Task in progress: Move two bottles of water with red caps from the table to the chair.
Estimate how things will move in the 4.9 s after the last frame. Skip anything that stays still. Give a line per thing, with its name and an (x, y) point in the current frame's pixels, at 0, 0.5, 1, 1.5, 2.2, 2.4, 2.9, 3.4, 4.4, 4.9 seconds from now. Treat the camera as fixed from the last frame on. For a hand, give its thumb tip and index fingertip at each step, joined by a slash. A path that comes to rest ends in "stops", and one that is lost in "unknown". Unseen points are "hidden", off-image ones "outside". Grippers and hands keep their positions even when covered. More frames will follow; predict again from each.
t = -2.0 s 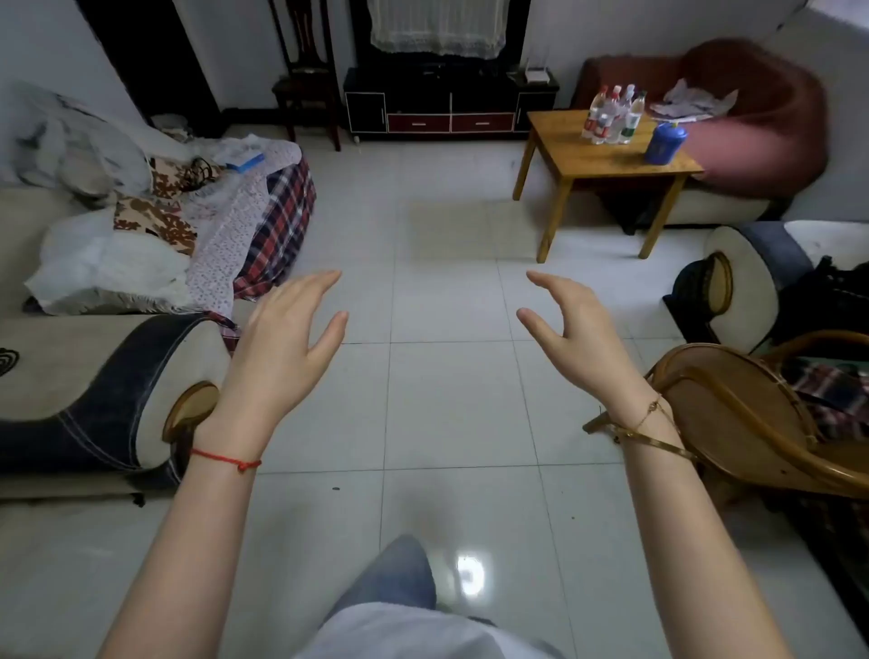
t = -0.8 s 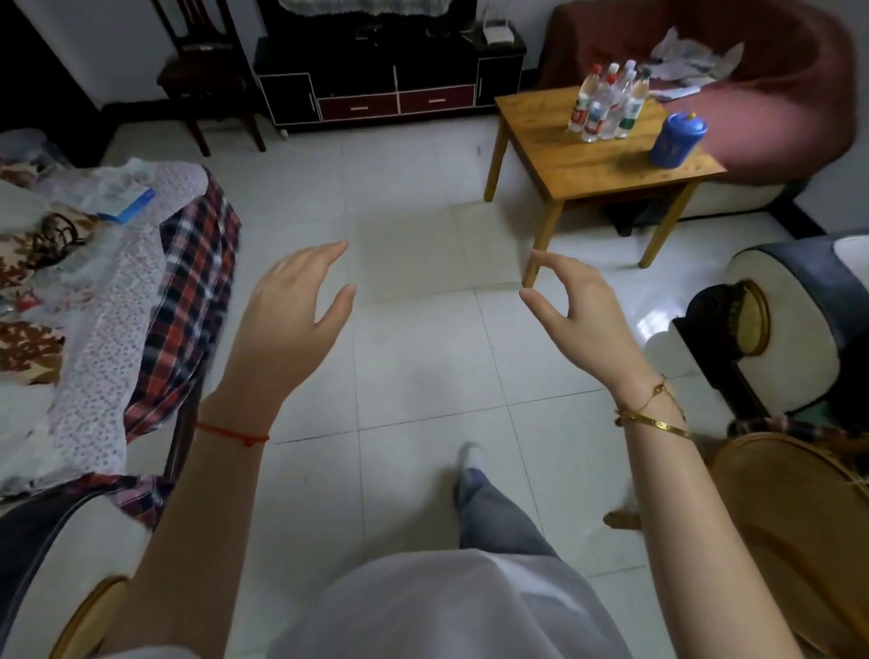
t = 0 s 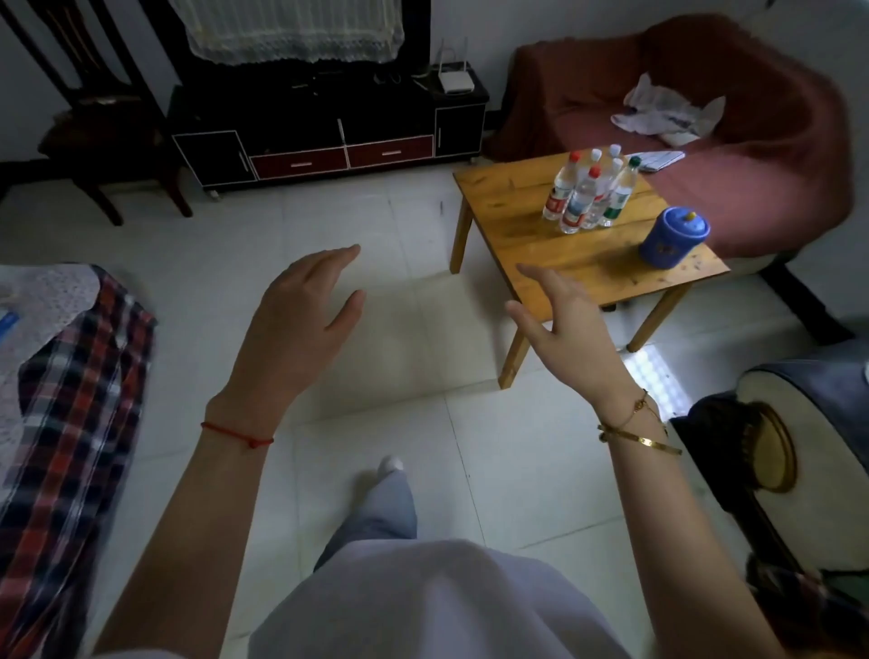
red-capped water bottle with red label: (561, 189) (561, 189) (561, 189) (561, 189) (561, 189) (561, 189) (563, 190) (561, 194) (530, 171) (487, 160)
red-capped water bottle with blue and red label: (578, 201) (578, 201) (578, 201) (578, 201) (578, 201) (578, 201) (580, 199) (578, 206) (560, 182) (511, 163)
left hand: (359, 291)/(353, 244) (394, 114)/(398, 87) (461, 67)/(470, 51) (534, 63)/(546, 48) (566, 105)/(582, 95) (571, 117)/(586, 111) (568, 151)/(580, 151) (570, 155)/(583, 155) (541, 129)/(549, 126) (496, 116)/(500, 108)
right hand: (508, 300)/(519, 264) (481, 143)/(493, 129) (518, 109)/(536, 99) (571, 104)/(589, 94) (598, 117)/(615, 117) (595, 130)/(611, 131) (591, 159)/(600, 164) (588, 169)/(596, 167) (565, 138)/(574, 138) (515, 118)/(519, 113)

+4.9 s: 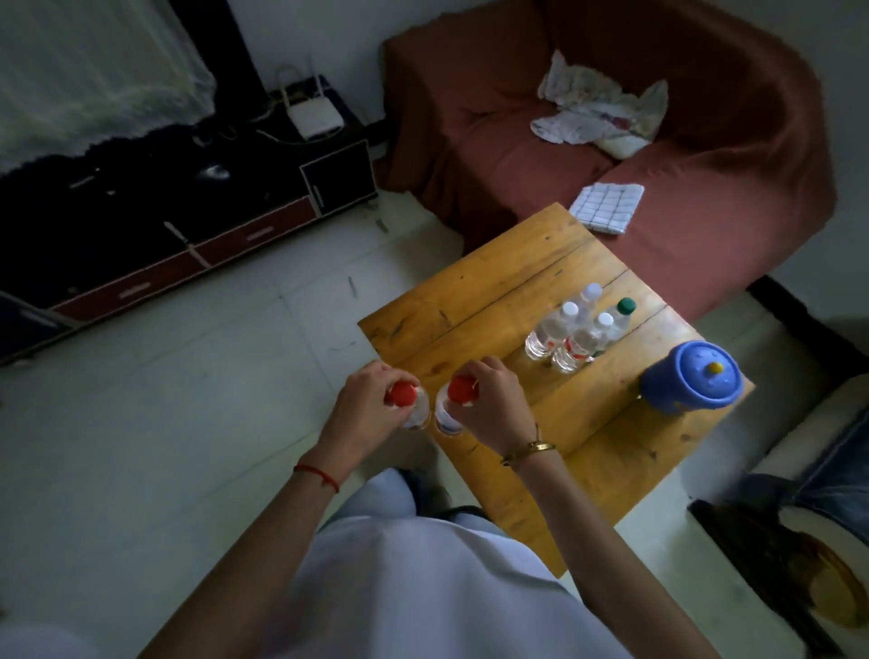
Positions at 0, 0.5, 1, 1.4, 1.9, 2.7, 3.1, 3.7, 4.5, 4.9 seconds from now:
red-capped water bottle with red label: (411, 404) (281, 453) (58, 498) outside outside outside outside outside outside outside
red-capped water bottle with blue and red label: (454, 405) (324, 425) (110, 448) outside outside outside outside outside outside outside
left hand: (414, 406)/(416, 379) (252, 461)/(246, 432) outside outside outside outside outside outside outside outside
right hand: (450, 400)/(453, 378) (290, 428)/(288, 401) (35, 455)/(24, 440) outside outside outside outside outside outside outside

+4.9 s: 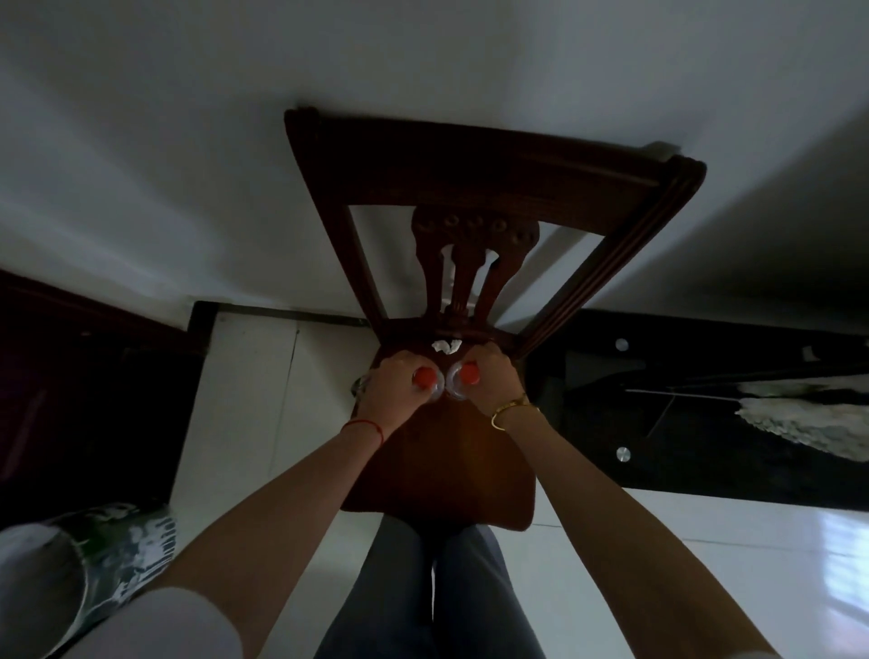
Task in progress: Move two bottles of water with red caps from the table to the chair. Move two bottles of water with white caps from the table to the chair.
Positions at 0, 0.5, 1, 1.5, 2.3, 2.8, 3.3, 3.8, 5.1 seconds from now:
left hand: (436, 388)/(439, 374) (443, 380)/(445, 370) (444, 385)/(448, 374) (446, 378)/(447, 366) (428, 401)/(430, 364) (426, 490)/(429, 428) (580, 638)/(612, 568) outside outside
right hand: (462, 374)/(465, 364) (461, 369)/(466, 360) (466, 377)/(472, 367) (467, 382)/(475, 367) (493, 400)/(506, 364) (545, 501)/(570, 442) outside/(764, 634) outside outside

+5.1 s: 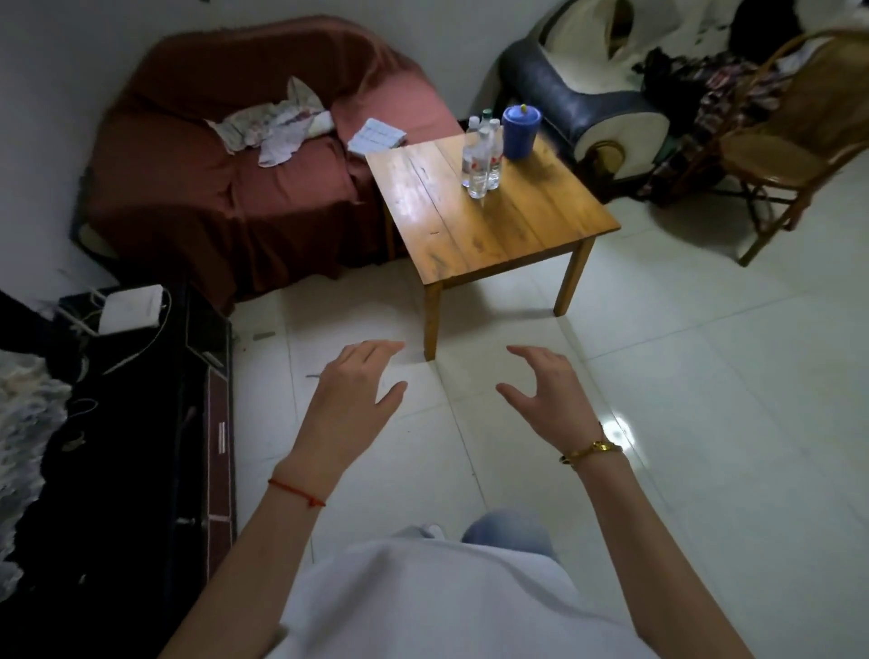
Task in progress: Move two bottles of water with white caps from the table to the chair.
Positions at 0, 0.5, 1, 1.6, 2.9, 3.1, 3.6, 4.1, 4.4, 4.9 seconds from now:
white-capped clear water bottle: (479, 166) (479, 166) (479, 166) (479, 166) (483, 162) (483, 165) (483, 166) (492, 164) (501, 172) (513, 200)
white-capped water bottle with red label: (493, 155) (493, 155) (493, 155) (493, 155) (493, 152) (491, 155) (498, 158) (512, 157) (517, 162) (513, 186)
left hand: (402, 382)/(402, 341) (479, 235)/(479, 207) (537, 157)/(536, 132) (521, 107)/(518, 87) (494, 128)/(488, 120) (491, 131)/(488, 124) (490, 130)/(487, 125) (505, 124)/(500, 116) (518, 128)/(507, 121) (540, 151)/(526, 146)
right hand: (499, 384)/(509, 345) (551, 255)/(561, 230) (591, 167)/(595, 148) (566, 117)/(566, 103) (498, 114)/(493, 108) (497, 118)/(492, 111) (504, 120)/(501, 116) (521, 115)/(514, 111) (530, 119)/(521, 115) (532, 141)/(521, 139)

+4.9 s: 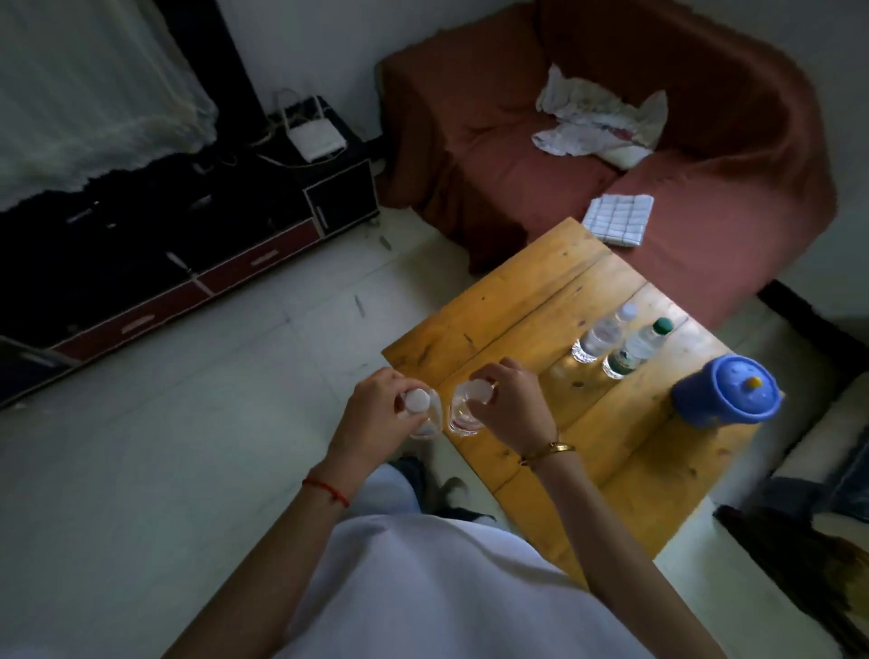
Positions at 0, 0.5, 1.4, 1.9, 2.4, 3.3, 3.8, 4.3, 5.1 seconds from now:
white-capped clear water bottle: (424, 412) (235, 479) outside outside outside outside outside outside outside
white-capped water bottle with red label: (470, 406) (303, 437) outside outside outside outside outside outside outside
left hand: (429, 416)/(428, 390) (216, 497)/(206, 467) outside outside outside outside outside outside outside
right hand: (471, 399)/(470, 380) (287, 437)/(280, 422) outside outside outside outside outside outside outside

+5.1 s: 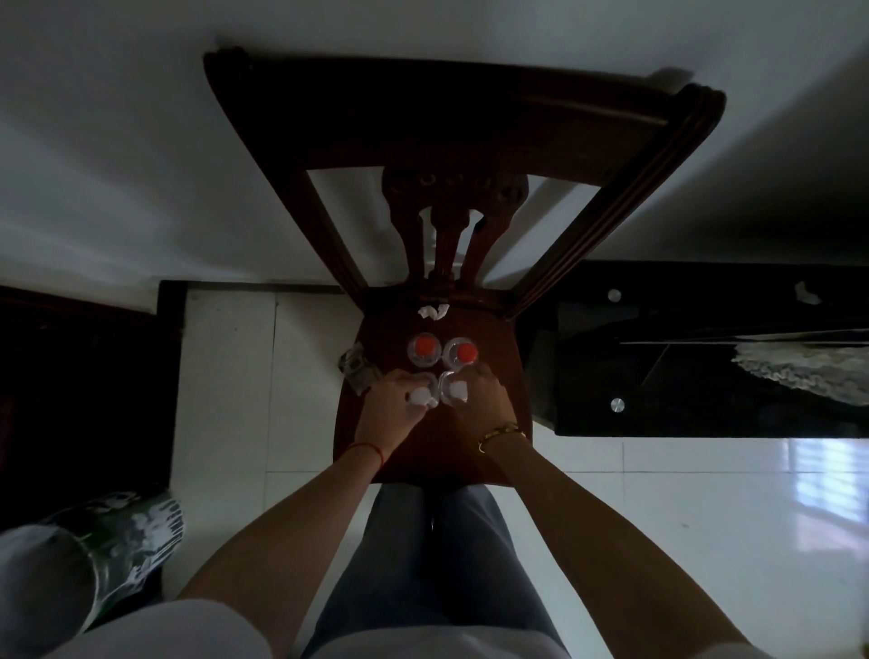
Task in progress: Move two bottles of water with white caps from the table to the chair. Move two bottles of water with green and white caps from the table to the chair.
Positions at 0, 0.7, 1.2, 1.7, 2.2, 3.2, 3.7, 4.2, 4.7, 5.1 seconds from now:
white-capped clear water bottle: (422, 393) (431, 394) (434, 401) (437, 421) (437, 421) hidden hidden hidden hidden hidden
white-capped water bottle with red label: (454, 390) (458, 390) (467, 397) (468, 414) (468, 414) hidden hidden hidden hidden hidden
left hand: (431, 404)/(431, 388) (438, 402)/(442, 394) (436, 420)/(437, 385) (408, 501)/(413, 438) (479, 585)/(507, 526) outside outside outside outside outside
right hand: (457, 392)/(453, 383) (461, 398)/(461, 383) (472, 409)/(479, 387) (511, 479)/(528, 429) (604, 608)/(643, 554) outside outside outside outside outside

